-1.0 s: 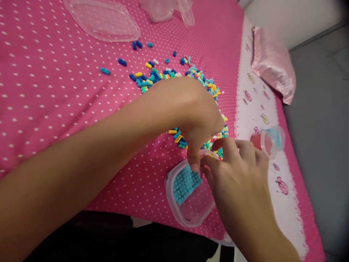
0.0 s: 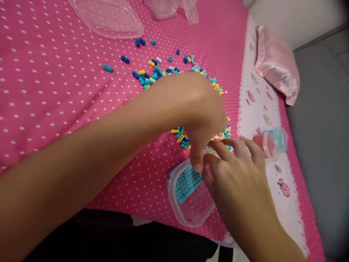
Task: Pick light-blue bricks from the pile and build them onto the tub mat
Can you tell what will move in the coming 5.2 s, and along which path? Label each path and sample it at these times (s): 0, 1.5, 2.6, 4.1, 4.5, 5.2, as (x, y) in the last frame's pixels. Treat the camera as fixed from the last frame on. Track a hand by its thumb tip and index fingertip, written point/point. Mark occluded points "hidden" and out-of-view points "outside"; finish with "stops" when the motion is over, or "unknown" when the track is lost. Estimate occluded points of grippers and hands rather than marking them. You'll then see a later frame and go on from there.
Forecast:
left hand: (189, 163)/(196, 141) (198, 105)/(204, 112) (196, 118)/(194, 121) (255, 116)/(242, 114) (188, 208)/(199, 201) (188, 188)/(182, 194)
right hand: (207, 162)/(205, 165) (229, 107)/(227, 106) (214, 118)/(210, 115) (245, 134)/(246, 127) (225, 176)/(217, 179) (218, 167)/(205, 172)

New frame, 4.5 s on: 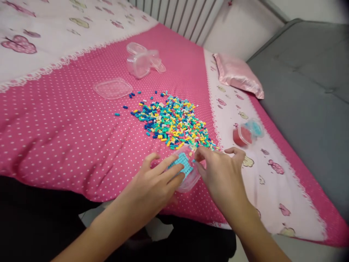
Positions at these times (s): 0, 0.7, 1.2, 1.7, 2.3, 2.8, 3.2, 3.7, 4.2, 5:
left hand: (179, 184)/(185, 178) (182, 177)/(178, 182) (182, 175)/(179, 181) (182, 174)/(179, 180) (184, 173)/(180, 177) (181, 129)/(176, 129) (186, 117)/(185, 118) (186, 118)/(185, 121) (181, 114)/(177, 116) (173, 111)/(171, 111)
right hand: (201, 160)/(196, 163) (197, 157)/(190, 163) (197, 157)/(189, 162) (198, 157)/(190, 162) (212, 149)/(214, 151) (225, 102)/(226, 101) (213, 123)/(210, 123) (206, 139)/(204, 137) (206, 131)/(204, 129) (209, 144)/(210, 143)

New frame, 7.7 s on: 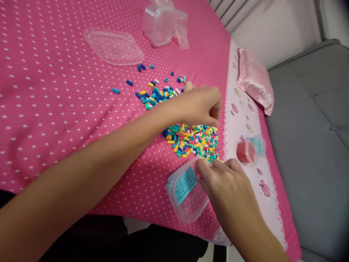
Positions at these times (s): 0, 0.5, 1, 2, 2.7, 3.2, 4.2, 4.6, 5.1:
left hand: (213, 123)/(212, 123) (210, 123)/(211, 123) (210, 124)/(211, 123) (206, 121)/(208, 122) (205, 120)/(207, 121) (204, 119)/(206, 120) (202, 119)/(206, 121) (201, 117)/(206, 121) (206, 113)/(207, 117)
right hand: (209, 171)/(201, 171) (209, 173)/(201, 176) (211, 173)/(202, 175) (207, 173)/(200, 179) (208, 173)/(200, 175) (207, 175)/(203, 180) (208, 177)/(204, 185) (213, 177)/(204, 183) (214, 168)/(209, 168)

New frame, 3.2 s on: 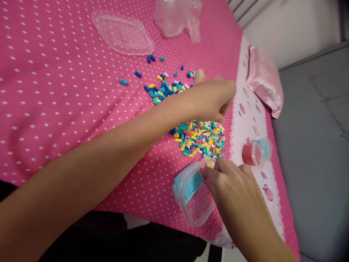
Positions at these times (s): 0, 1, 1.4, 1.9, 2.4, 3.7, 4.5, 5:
clear plastic tub with light-blue brick mat: (195, 192) (195, 192) (195, 192) (195, 192) (191, 181) (182, 183) (186, 186) (181, 183)
left hand: (215, 118)/(217, 119) (213, 117)/(217, 119) (212, 115)/(216, 119) (218, 111)/(218, 115) (208, 170)/(211, 142) (154, 185)/(165, 183) (160, 183)/(168, 177) (154, 181)/(162, 179)
right hand: (213, 175)/(209, 181) (215, 178)/(210, 186) (221, 179)/(211, 184) (224, 170)/(218, 169) (193, 193)/(211, 165) (184, 206)/(206, 184) (191, 207)/(207, 185) (184, 201)/(206, 184)

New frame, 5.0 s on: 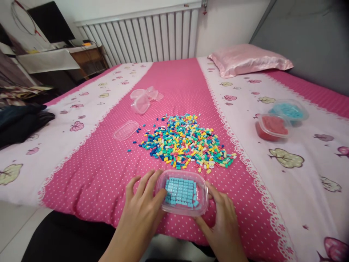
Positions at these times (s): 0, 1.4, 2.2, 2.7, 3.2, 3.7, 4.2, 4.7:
clear plastic tub with light-blue brick mat: (182, 193) (180, 192) (181, 192) (185, 194) (189, 197) (183, 189) (186, 191) (186, 190)
left hand: (160, 197)/(165, 194) (170, 128)/(167, 122) (175, 123)/(173, 116) (171, 170)/(173, 168) (161, 195)/(164, 193) (166, 185)/(163, 191) (176, 183)/(168, 194) (173, 181)/(171, 191)
right hand: (194, 208)/(205, 185) (188, 202)/(200, 173) (186, 202)/(202, 172) unknown

